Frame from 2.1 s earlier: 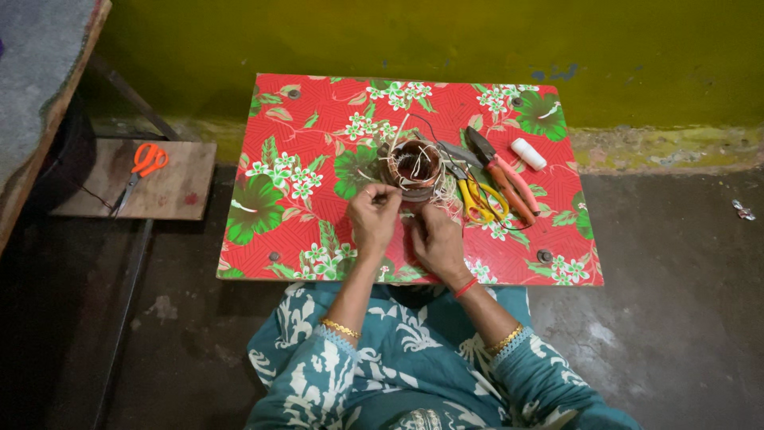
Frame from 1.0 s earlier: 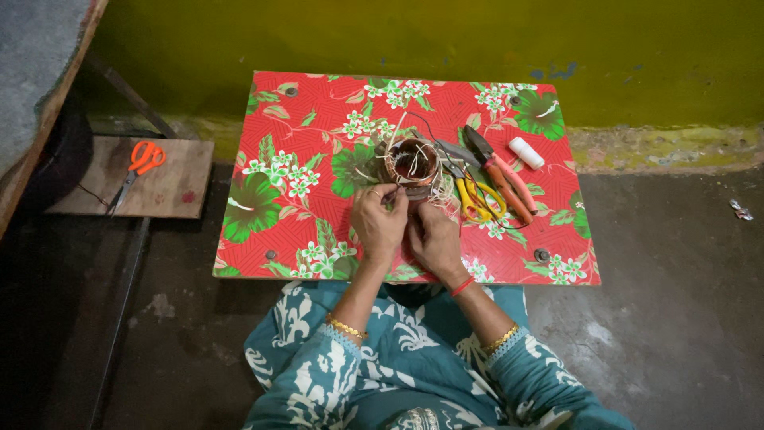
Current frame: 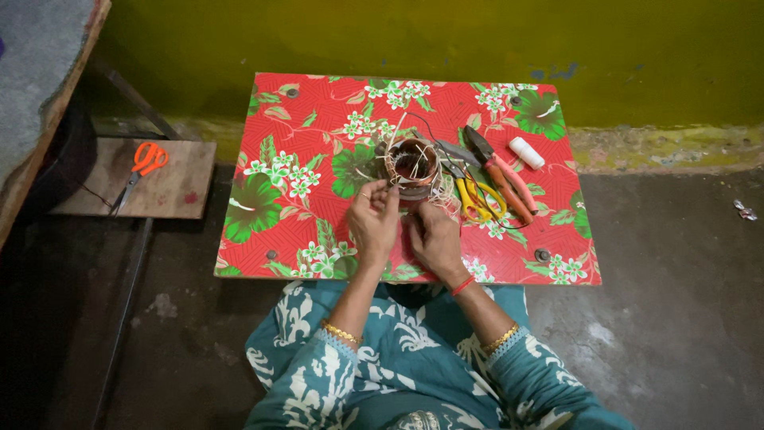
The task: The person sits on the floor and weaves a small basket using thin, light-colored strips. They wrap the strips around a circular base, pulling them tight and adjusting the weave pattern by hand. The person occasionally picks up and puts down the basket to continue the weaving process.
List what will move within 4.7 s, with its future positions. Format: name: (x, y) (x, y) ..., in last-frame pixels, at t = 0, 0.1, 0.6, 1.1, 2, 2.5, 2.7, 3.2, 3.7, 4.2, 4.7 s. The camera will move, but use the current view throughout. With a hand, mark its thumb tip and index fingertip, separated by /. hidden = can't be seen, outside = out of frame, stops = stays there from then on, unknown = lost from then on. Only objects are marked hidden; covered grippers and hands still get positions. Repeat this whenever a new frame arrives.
left hand: (395, 186)/(388, 185) (400, 186)/(391, 185) (401, 185)/(395, 187) (409, 187)/(397, 190) (405, 189)/(395, 190) (401, 188)/(393, 193) (398, 192)/(394, 195) (384, 205)/(386, 188) (400, 194)/(395, 192) (397, 194)/(400, 198) (388, 194)/(398, 197)
right hand: (409, 219)/(413, 214) (408, 219)/(414, 214) (407, 218)/(413, 212) (407, 218)/(412, 212) (407, 219)/(412, 214) (412, 208)/(418, 201) (399, 202)/(404, 193) (393, 209)/(397, 208) (406, 203)/(411, 193) (404, 200)/(403, 192) (402, 201)/(400, 191)

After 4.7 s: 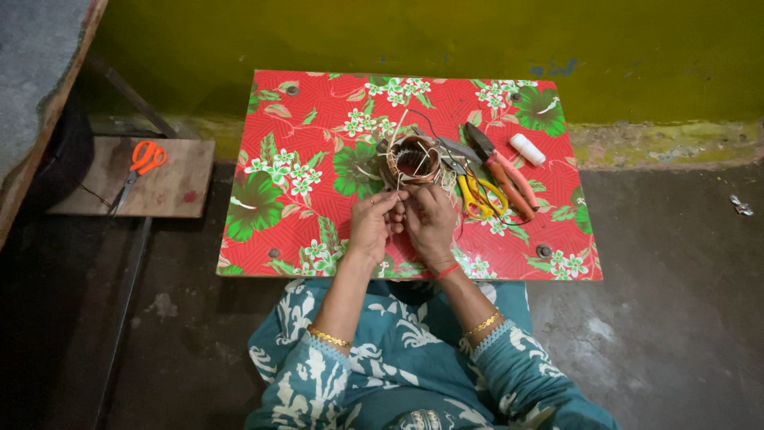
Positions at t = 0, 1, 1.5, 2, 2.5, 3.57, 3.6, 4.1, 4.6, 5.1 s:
cream-colored binding string: (442, 182) (444, 184) (445, 180) (444, 183) (443, 177) (417, 86) (412, 85) (441, 169) stops
left hand: (394, 194)/(404, 196) (398, 205)/(402, 197) (406, 206)/(407, 208) (400, 209)/(397, 192) (422, 197)/(409, 194) (410, 197)/(404, 202) (409, 197)/(404, 202) (407, 196)/(402, 200) (405, 199)/(404, 198) (408, 192)/(401, 197)
right hand: (409, 200)/(407, 190) (403, 205)/(406, 204) (411, 204)/(409, 191) (399, 207)/(401, 200) (439, 183)/(445, 179) (435, 75)/(431, 67) (429, 78)/(424, 68) (451, 177)/(454, 170) (436, 187)/(445, 172) (436, 186)/(445, 171)

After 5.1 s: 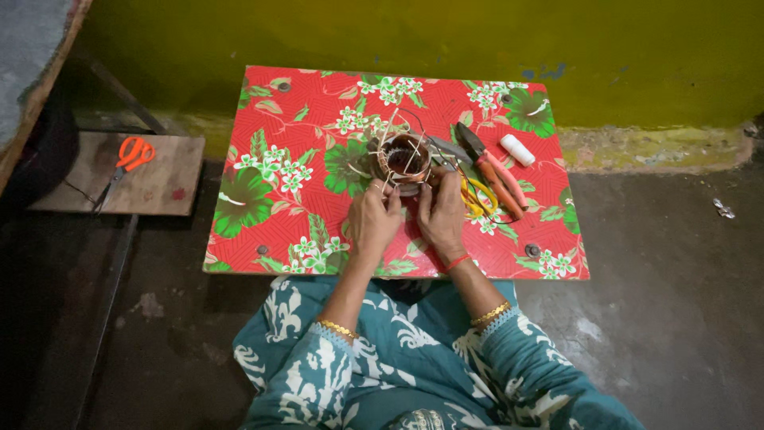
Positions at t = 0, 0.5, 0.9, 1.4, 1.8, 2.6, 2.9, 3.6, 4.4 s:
cream-colored binding string: (425, 168) (395, 197) (384, 197) (379, 213) (389, 216) (382, 215) (385, 208) (395, 215) (381, 215)
left hand: (394, 189)/(387, 195) (401, 222)/(391, 226) (378, 219)/(379, 224) (372, 209)/(381, 210) (365, 245)/(373, 254) (381, 213)/(359, 213) (400, 214)/(374, 224) (387, 246)/(399, 241) (378, 218)/(382, 216)
right hand: (422, 183)/(431, 169) (423, 185)/(434, 174) (396, 215)/(388, 200) (373, 257)/(378, 256) (404, 193)/(407, 198) (362, 280)/(357, 273) (381, 243)/(379, 233) (407, 197)/(402, 203) (394, 246)/(388, 240)

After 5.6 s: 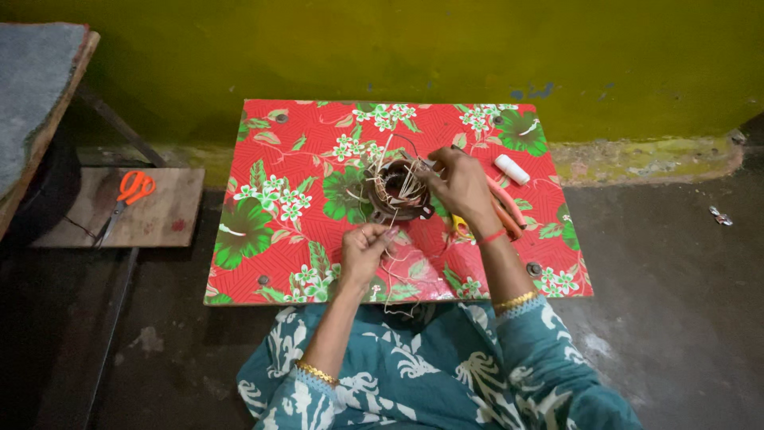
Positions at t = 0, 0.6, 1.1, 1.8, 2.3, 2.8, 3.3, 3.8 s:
cream-colored binding string: (393, 220) (393, 225) (403, 249) (391, 265) (399, 254) (386, 284) (398, 284) (370, 246)
left hand: (392, 232)/(394, 233) (389, 253)/(392, 249) (402, 352)/(411, 348) (402, 237)/(410, 235) (428, 289)/(427, 297) (393, 250)/(402, 247) (398, 342)/(394, 347) (357, 209)/(356, 210)
right hand: (420, 171)/(432, 159) (432, 122)/(434, 132) (415, 184)/(411, 176) (406, 266)/(410, 281) (411, 248)/(394, 229) (406, 321)/(419, 315) (399, 266)/(386, 255) (406, 263)/(399, 241)

